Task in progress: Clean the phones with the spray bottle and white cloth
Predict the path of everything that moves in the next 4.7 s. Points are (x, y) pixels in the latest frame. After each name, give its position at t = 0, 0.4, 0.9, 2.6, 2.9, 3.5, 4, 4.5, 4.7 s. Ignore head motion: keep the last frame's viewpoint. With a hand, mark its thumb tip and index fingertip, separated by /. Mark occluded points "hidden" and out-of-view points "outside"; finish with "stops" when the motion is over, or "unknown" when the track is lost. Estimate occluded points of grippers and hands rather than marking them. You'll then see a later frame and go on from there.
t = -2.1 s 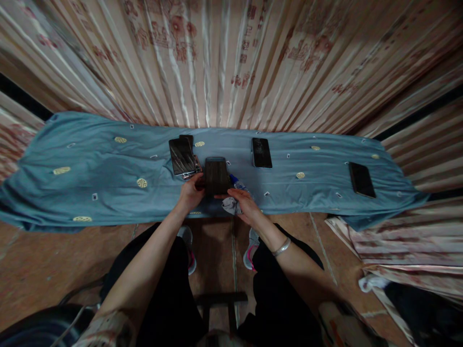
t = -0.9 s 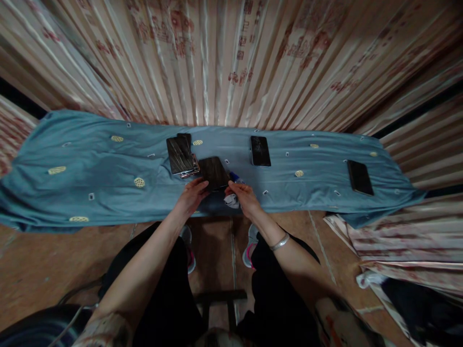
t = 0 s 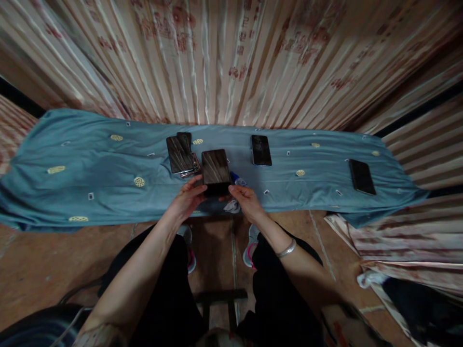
black smartphone: (216, 173) (215, 169) (220, 171) (238, 159) (253, 158) (264, 152) stops
white cloth: (232, 206) (232, 207) (237, 206) (251, 192) (265, 183) (273, 169) (270, 171) (270, 171) (272, 168)
left hand: (208, 187)/(204, 178) (209, 190)/(205, 176) (212, 190)/(208, 176) (232, 181)/(228, 163) (246, 175)/(242, 162) (258, 170)/(256, 159) (259, 167)/(256, 156) (259, 167)/(257, 156) (258, 166)/(253, 155)
right hand: (226, 185)/(226, 196) (225, 187)/(228, 201) (231, 187)/(234, 196) (251, 177)/(249, 172) (263, 171)/(262, 170) (271, 159)/(272, 160) (269, 157)/(270, 157) (273, 158)/(272, 160) (276, 159)/(275, 159)

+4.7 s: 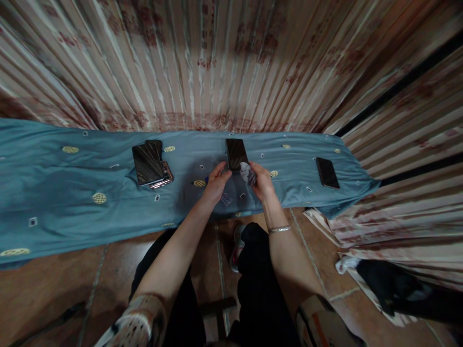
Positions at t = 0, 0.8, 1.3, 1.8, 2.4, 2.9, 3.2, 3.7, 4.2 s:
white cloth: (247, 173) (180, 184) (180, 184) (186, 185) (187, 187) (189, 188) (187, 189) (183, 194) (184, 197)
clear spray bottle with blue top: (224, 199) (224, 199) (214, 193) (206, 198) (208, 199) (216, 189) (213, 192) hidden hidden
left hand: (232, 171)/(227, 161) (177, 180)/(175, 183) (178, 181)/(176, 186) (190, 182)/(190, 186) (190, 181)/(190, 188) (184, 180)/(184, 185) (182, 182)/(182, 185) (181, 187)/(181, 188) (182, 190)/(180, 188)
right hand: (250, 164)/(249, 163) (211, 186)/(214, 175) (206, 181)/(207, 174) (201, 199)/(191, 180) (202, 197)/(195, 180) (209, 188)/(211, 168) (209, 181)/(206, 171) (186, 192)/(188, 185) (181, 193)/(182, 187)

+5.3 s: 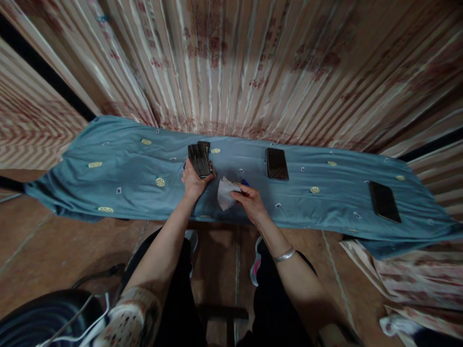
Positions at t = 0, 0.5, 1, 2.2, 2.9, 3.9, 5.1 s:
black smartphone: (200, 161) (198, 160) (204, 162) (235, 182) (227, 192) (215, 190) (213, 187)
white cloth: (227, 193) (232, 192) (236, 187) (249, 192) (242, 194) (235, 191) (209, 204)
left hand: (211, 177)/(189, 156) (209, 176)/(186, 155) (213, 180)/(189, 156) (242, 208)/(222, 174) (219, 184)/(226, 185) (208, 185)/(218, 182) (204, 180)/(221, 179)
right hand: (228, 193)/(229, 192) (232, 191)/(235, 192) (237, 187)/(240, 187) (245, 181)/(247, 184) (236, 188)/(238, 189) (230, 188)/(234, 188) (217, 212)/(207, 198)

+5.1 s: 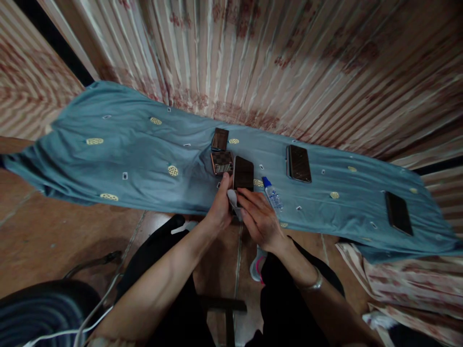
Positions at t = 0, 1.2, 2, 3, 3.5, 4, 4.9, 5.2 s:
black smartphone: (242, 183) (249, 202) (253, 198) (247, 190) (240, 183) (236, 178) stops
white cloth: (234, 201) (248, 173) (264, 173) (263, 175) (254, 181) (247, 189) (238, 196) (228, 200)
left hand: (227, 172)/(247, 174) (245, 186)/(253, 184) (248, 185)/(258, 185) (241, 174)/(249, 178) (230, 168)/(239, 173) (227, 168)/(233, 169) (211, 161)/(237, 161) (211, 164)/(238, 165)
right hand: (243, 211)/(232, 194) (255, 188)/(248, 169) (266, 180)/(260, 168) (263, 184)/(256, 188) (253, 192)/(246, 189) (248, 201)/(241, 195) (244, 210)/(233, 202) (238, 212)/(224, 203)

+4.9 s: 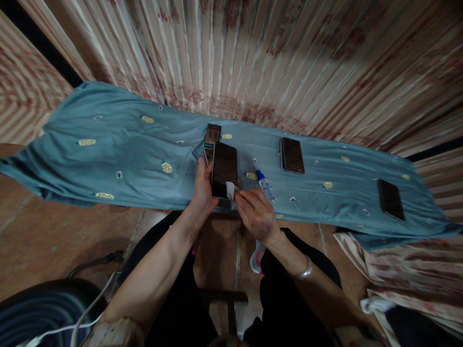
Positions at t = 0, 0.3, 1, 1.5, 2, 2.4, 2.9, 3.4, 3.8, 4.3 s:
black smartphone: (225, 172) (227, 173) (236, 175) (237, 183) (239, 192) (240, 187) (237, 185) (233, 179) (227, 173) (223, 170)
white cloth: (231, 190) (221, 194) (223, 186) (231, 175) (243, 163) (250, 164) (251, 165) (242, 170) (232, 179) (223, 191)
left hand: (202, 157)/(228, 155) (202, 159)/(230, 159) (212, 164)/(235, 166) (220, 168)/(241, 164) (233, 170)/(250, 169) (231, 167)/(250, 170) (227, 165)/(247, 167) (219, 163)/(239, 161) (209, 161)/(230, 155) (200, 157)/(226, 153)
right hand: (236, 203)/(226, 196) (230, 205)/(217, 197) (232, 200)/(219, 186) (241, 187)/(231, 171) (250, 177)/(243, 160) (254, 176)/(248, 162) (253, 175)/(250, 163) (247, 182)/(239, 169) (237, 191)/(228, 178) (231, 204)/(219, 190)

